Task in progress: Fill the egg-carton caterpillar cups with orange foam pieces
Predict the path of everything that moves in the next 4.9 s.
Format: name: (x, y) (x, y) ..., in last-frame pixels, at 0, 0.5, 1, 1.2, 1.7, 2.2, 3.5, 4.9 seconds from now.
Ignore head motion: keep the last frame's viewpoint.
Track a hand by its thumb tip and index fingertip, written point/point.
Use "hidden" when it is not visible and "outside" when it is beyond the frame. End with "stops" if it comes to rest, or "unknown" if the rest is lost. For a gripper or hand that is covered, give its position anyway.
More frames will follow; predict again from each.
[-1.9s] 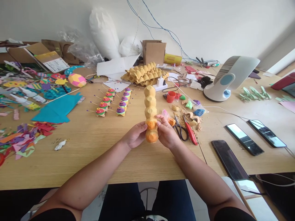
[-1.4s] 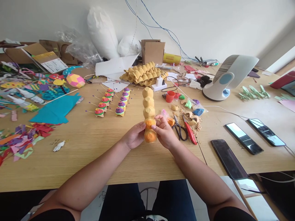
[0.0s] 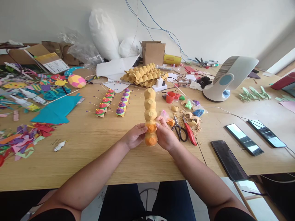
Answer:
right hand: (156, 124)/(159, 121) (153, 126)/(159, 122) (152, 129)/(157, 122) (153, 128)/(158, 123) (156, 125)/(158, 123) (155, 127)/(159, 124) (155, 125)/(158, 124) (152, 123)/(153, 119)

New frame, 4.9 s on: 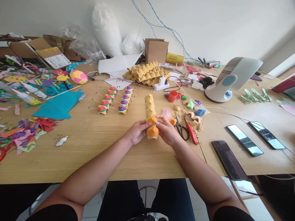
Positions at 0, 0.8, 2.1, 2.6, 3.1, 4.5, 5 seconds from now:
right hand: (155, 121)/(156, 118) (154, 127)/(151, 119) (154, 124)/(153, 116) (154, 124)/(153, 117) (153, 124)/(153, 117) (155, 123)/(152, 117) (157, 122)/(155, 118)

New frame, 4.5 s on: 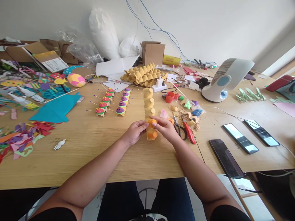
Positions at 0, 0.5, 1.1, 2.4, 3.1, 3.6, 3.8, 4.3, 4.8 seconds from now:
left hand: (149, 124)/(150, 126) (149, 124)/(152, 124) (149, 124)/(152, 125) (147, 123)/(152, 123) (149, 125)/(153, 125) (145, 119)/(151, 121) (146, 120)/(151, 121) (149, 124)/(151, 124) (150, 125)/(144, 130)
right hand: (152, 124)/(149, 118) (154, 123)/(153, 119) (154, 122)/(153, 120) (154, 123)/(157, 121) (153, 125)/(157, 122) (154, 122)/(157, 121) (155, 121)/(158, 121) (155, 120)/(155, 116) (151, 126)/(149, 119)

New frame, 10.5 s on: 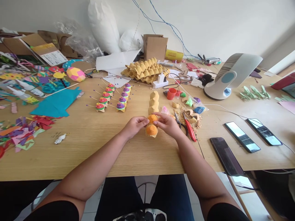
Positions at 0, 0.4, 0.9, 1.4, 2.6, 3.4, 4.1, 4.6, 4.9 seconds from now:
right hand: (153, 122)/(151, 115) (152, 124)/(151, 115) (153, 122)/(151, 115) (153, 123)/(151, 117) (157, 118)/(153, 114) (153, 123)/(152, 115) stops

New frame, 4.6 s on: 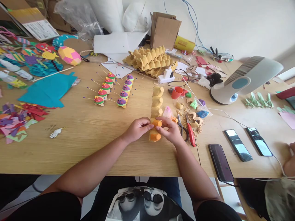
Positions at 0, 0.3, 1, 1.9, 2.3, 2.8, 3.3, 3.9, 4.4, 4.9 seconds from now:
left hand: (155, 124)/(149, 130) (154, 124)/(150, 129) (154, 126)/(149, 128) (152, 124)/(154, 126) (150, 119)/(153, 122) (150, 118)/(154, 120) (151, 121)/(154, 123) (154, 126)/(152, 128) (152, 122)/(153, 125) (153, 123)/(153, 124)
right hand: (156, 128)/(155, 119) (156, 126)/(155, 118) (158, 124)/(154, 117) (159, 124)/(163, 122) (160, 122)/(161, 119) (157, 123)/(160, 118) (156, 123)/(155, 115) (158, 123)/(156, 119) (155, 126)/(154, 118) (154, 126)/(152, 118)

